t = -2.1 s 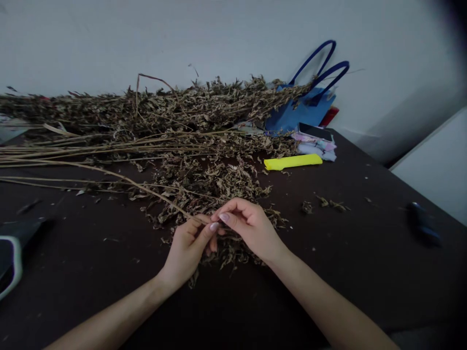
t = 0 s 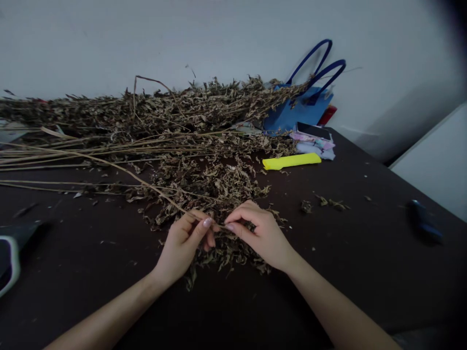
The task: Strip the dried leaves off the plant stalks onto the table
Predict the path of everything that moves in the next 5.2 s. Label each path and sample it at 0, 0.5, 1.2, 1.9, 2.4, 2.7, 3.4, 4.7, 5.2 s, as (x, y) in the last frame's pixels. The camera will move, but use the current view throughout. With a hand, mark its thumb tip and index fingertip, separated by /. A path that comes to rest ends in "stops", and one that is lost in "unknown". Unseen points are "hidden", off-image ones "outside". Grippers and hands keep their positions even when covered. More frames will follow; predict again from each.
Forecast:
left hand: (211, 219)/(213, 225) (214, 222)/(219, 230) (202, 213)/(207, 219) (199, 211)/(204, 216) (196, 209)/(202, 215) (198, 210)/(204, 216) (199, 211)/(202, 217) (202, 213)/(205, 218) (203, 215)/(208, 221)
right hand: (230, 225)/(227, 227) (232, 218)/(228, 224) (231, 231)/(223, 225) (238, 219)/(227, 215) (235, 221)/(226, 220) (237, 217)/(230, 221) (237, 217)/(231, 217) (235, 221)/(223, 217) (238, 221)/(226, 216)

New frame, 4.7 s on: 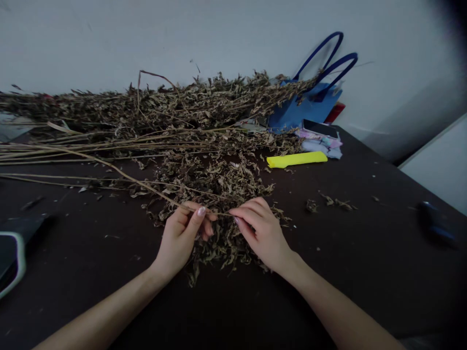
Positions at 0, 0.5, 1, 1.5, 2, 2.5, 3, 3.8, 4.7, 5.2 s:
long curved dried stalk: (163, 196) (165, 199) (164, 199) (164, 197) (165, 198) (164, 197) (161, 202) stops
left hand: (206, 210)/(209, 215) (207, 212)/(212, 218) (206, 212)/(209, 216) (205, 211)/(207, 214) (208, 212)/(212, 217) (205, 210)/(212, 210) (219, 219)/(216, 210) (222, 224)/(222, 225) (219, 219)/(219, 220) (216, 216)/(216, 217)
right hand: (240, 219)/(227, 214) (243, 219)/(230, 214) (242, 220)/(228, 211) (243, 221)/(227, 212) (244, 221)/(228, 214) (243, 220)/(226, 212) (235, 225)/(222, 216) (238, 228)/(222, 225) (242, 218)/(231, 212) (259, 278)/(252, 290)

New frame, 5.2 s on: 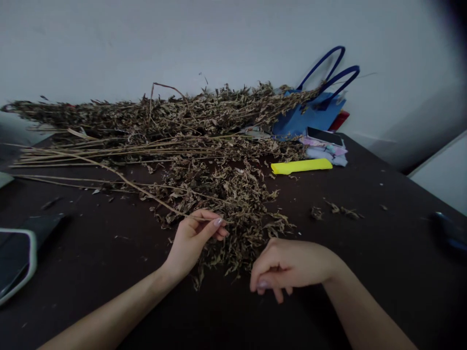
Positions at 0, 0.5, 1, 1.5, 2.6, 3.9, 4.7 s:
long curved dried stalk: (169, 207) (170, 207) (174, 205) (173, 199) (174, 193) (174, 195) (176, 200)
left hand: (222, 220)/(222, 220) (225, 222)/(224, 223) (229, 228)/(227, 230) (219, 217)/(220, 215) (198, 204)/(208, 202) (200, 204)/(207, 203) (205, 209)/(212, 206)
right hand: (264, 283)/(257, 295) (250, 226)/(244, 223) (246, 230)/(241, 233) (247, 228)/(242, 233) (248, 234)/(241, 231) (247, 231)/(240, 229) (248, 228)/(244, 228)

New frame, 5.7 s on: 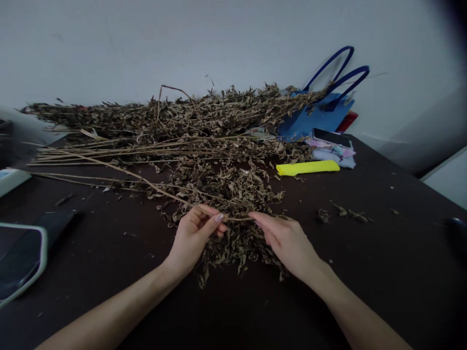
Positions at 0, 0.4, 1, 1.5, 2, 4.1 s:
long curved dried stalk: (182, 201) (182, 201) (184, 196) (187, 191) (186, 197) hidden
left hand: (224, 216)/(219, 215) (224, 216)/(219, 216) (209, 205)/(212, 206) (200, 201)/(207, 195) (217, 212)/(223, 217) (223, 219)/(231, 235)
right hand: (263, 223)/(248, 216) (253, 228)/(251, 210) (253, 235)/(243, 223) (253, 232)/(246, 229) (256, 235)/(250, 220) unknown

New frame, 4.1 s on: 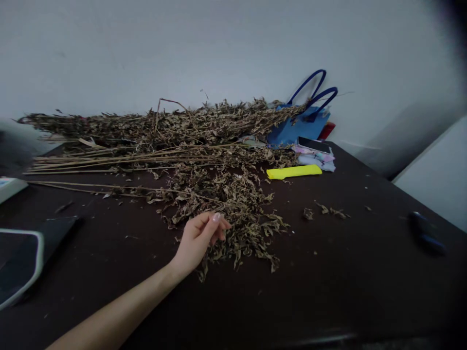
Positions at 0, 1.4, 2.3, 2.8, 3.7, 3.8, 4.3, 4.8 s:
straight dried stalk with leafy tip: (182, 193) (182, 193) (181, 195) (188, 173) (220, 187) (221, 188) (210, 202) (213, 211)
left hand: (220, 217)/(227, 231) (244, 260)/(245, 263) (232, 239)/(230, 244) (219, 218)/(224, 234) (182, 185)/(188, 184) (176, 185)/(186, 184) (194, 197)/(202, 198) (211, 209)/(218, 209)

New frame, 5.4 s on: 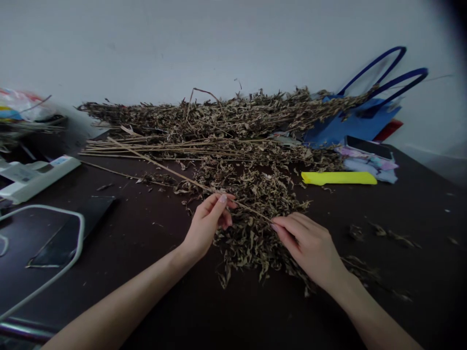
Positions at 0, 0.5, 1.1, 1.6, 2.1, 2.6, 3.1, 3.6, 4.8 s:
straight dried stalk with leafy tip: (252, 210) (249, 213) (249, 211) (248, 219) (249, 212) (240, 217) (237, 211) (209, 205) (197, 200)
left hand: (228, 199)/(235, 201) (235, 204)/(234, 213) (240, 212)/(240, 202) (245, 216)/(243, 223) (238, 214)/(238, 221) (249, 222)/(247, 221) (240, 210)/(241, 214) (251, 223)/(249, 225) (253, 226)/(249, 228)
right hand: (279, 228)/(271, 225) (277, 230)/(270, 227) (277, 229)/(271, 226) (272, 234)/(265, 231) (276, 230)/(269, 227) (268, 235)/(262, 231) (275, 233)/(263, 220) (269, 235)/(260, 228) (263, 229)/(262, 238)

